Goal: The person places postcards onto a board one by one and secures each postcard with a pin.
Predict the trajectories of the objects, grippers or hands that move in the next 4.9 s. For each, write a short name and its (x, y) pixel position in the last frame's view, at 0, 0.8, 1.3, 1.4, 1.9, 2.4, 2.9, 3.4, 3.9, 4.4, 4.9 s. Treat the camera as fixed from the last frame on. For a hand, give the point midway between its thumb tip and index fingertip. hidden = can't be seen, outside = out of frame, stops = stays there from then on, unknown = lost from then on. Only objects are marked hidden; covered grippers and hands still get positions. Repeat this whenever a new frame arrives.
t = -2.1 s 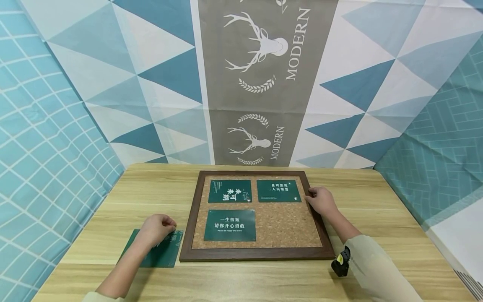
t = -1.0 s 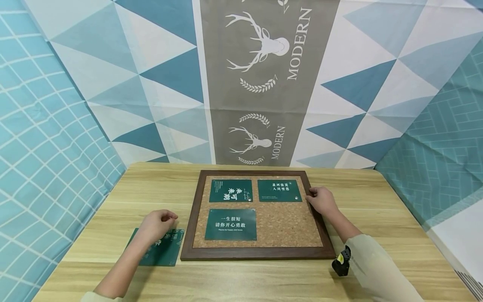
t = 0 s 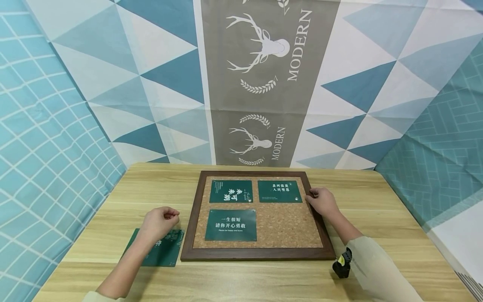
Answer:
small metal pushpin: (178, 216) (180, 209) (182, 208) (183, 208) (187, 208) (189, 208) (191, 208) (194, 208) (198, 209) (203, 210) (207, 211)
left hand: (171, 219) (172, 211) (175, 209) (176, 209) (180, 210) (182, 209) (185, 209) (188, 210) (191, 211) (196, 211) (201, 212)
right hand: (305, 195) (302, 193) (292, 193) (290, 194) (277, 198) (268, 202) (257, 207) (250, 210) (243, 214) (239, 219) (237, 223)

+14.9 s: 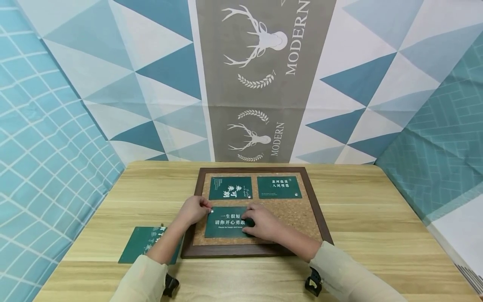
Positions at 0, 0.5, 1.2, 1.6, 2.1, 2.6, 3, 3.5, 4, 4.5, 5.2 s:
left hand: (205, 211) (204, 211) (195, 210) (190, 210) (180, 210) (164, 215) (154, 217) (143, 221) (135, 225) (132, 233) (132, 237)
right hand: (237, 227) (244, 217) (281, 196) (296, 193) (304, 196) (308, 197) stops

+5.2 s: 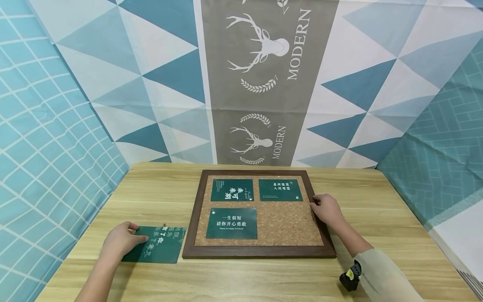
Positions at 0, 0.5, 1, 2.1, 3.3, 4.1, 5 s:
green postcard with faded characters and white 有了你 text: (154, 244) (154, 244) (153, 244) (151, 243) (158, 236) (170, 231) (180, 225)
left hand: (135, 236) (133, 235) (133, 236) (126, 229) (135, 223) (145, 219) (154, 215)

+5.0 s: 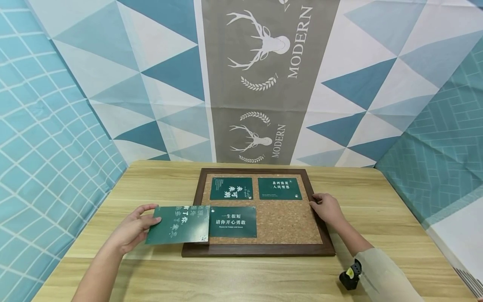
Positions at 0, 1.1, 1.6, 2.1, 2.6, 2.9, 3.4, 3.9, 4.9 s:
green postcard with faded characters and white 有了你 text: (180, 224) (192, 218) (201, 216) (209, 216) (215, 213) (218, 213) (226, 214) (235, 216) (253, 217)
left hand: (153, 214) (164, 209) (173, 208) (181, 206) (186, 204) (190, 204) (198, 204) (207, 205) (227, 206)

